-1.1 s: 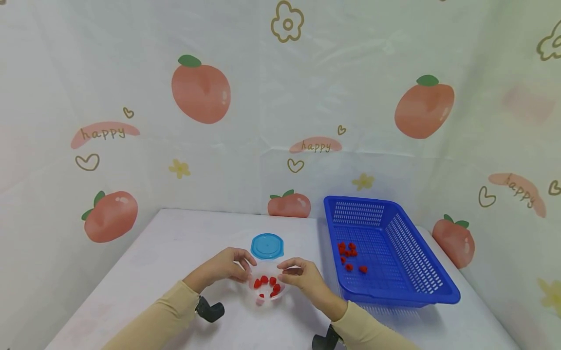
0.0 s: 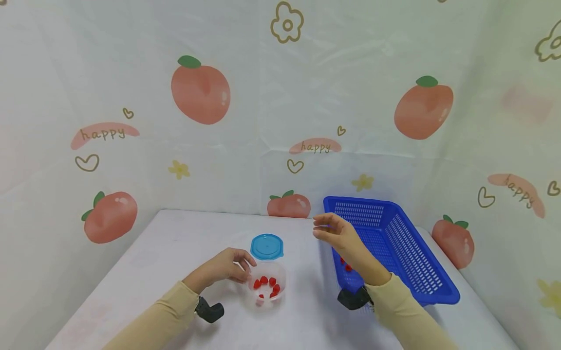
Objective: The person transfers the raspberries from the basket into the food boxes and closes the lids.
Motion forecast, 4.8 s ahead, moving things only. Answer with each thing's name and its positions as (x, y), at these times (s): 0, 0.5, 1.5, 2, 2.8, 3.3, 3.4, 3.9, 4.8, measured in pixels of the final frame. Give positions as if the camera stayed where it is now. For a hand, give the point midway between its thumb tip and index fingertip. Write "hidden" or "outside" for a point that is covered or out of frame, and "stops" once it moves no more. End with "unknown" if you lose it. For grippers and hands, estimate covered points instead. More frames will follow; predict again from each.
red raspberry: (352, 247) (352, 247) (352, 247) (352, 247) (352, 249) (352, 238) (353, 235) (352, 219) (350, 202)
right hand: (311, 228) (334, 212) (351, 229) (350, 246) (350, 252) (352, 244) (352, 240) (349, 220) (349, 203)

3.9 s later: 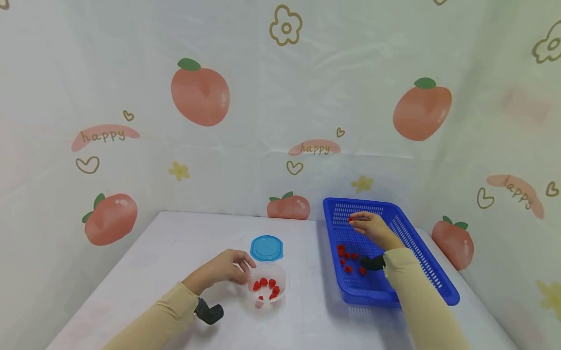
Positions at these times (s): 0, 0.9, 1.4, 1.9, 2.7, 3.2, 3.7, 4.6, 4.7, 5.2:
red raspberry: (352, 220) (349, 203) (335, 210) (311, 230) (284, 268) (283, 274) (282, 276) (280, 279) (276, 282) (276, 282)
right hand: (349, 221) (348, 204) (333, 212) (307, 233) (280, 270) (279, 277) stops

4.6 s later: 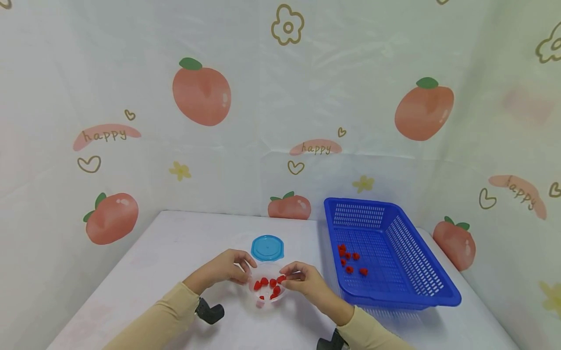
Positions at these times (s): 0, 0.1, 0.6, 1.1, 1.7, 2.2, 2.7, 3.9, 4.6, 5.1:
right hand: (279, 281) (279, 281) (279, 281) (280, 280) (283, 265) (308, 224) (339, 196) (354, 241) (353, 257) (354, 259)

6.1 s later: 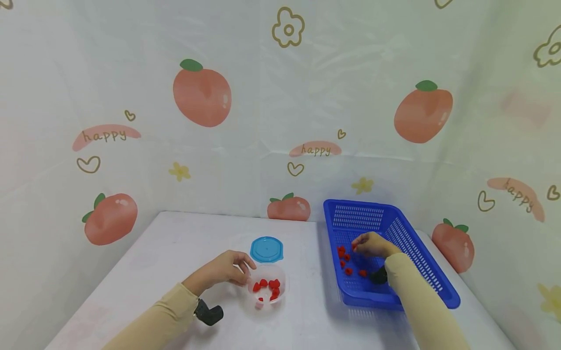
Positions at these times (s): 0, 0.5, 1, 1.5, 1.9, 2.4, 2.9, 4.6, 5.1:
red raspberry: (355, 246) (351, 235) (345, 220) (333, 215) (321, 218) (306, 228) (287, 251) (256, 295) (256, 295)
right hand: (354, 252) (348, 239) (342, 223) (329, 218) (318, 220) (302, 231) (283, 253) (269, 276) (269, 276)

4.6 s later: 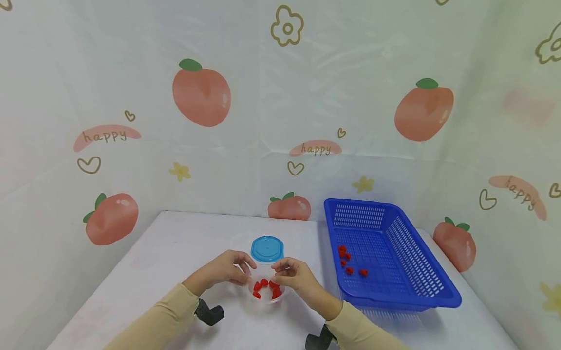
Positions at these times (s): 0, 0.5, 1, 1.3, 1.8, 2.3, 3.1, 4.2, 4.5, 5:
right hand: (269, 275) (270, 275) (273, 270) (282, 258) (317, 220) (345, 204) (347, 233) (347, 258) stops

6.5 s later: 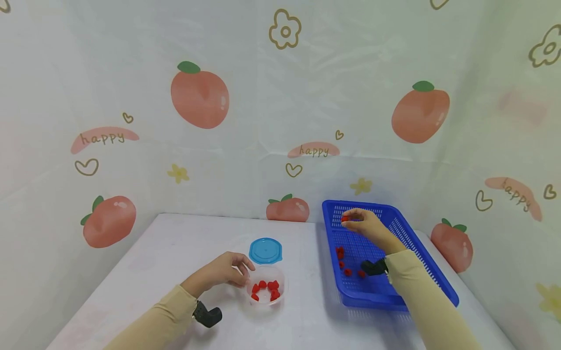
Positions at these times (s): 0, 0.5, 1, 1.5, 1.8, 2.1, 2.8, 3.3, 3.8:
red raspberry: (345, 219) (331, 212) (312, 222) (292, 241) (283, 254) (277, 269) (274, 279) (264, 295) (264, 295)
right hand: (341, 222) (325, 214) (306, 226) (286, 246) (276, 259) (271, 272) (268, 282) stops

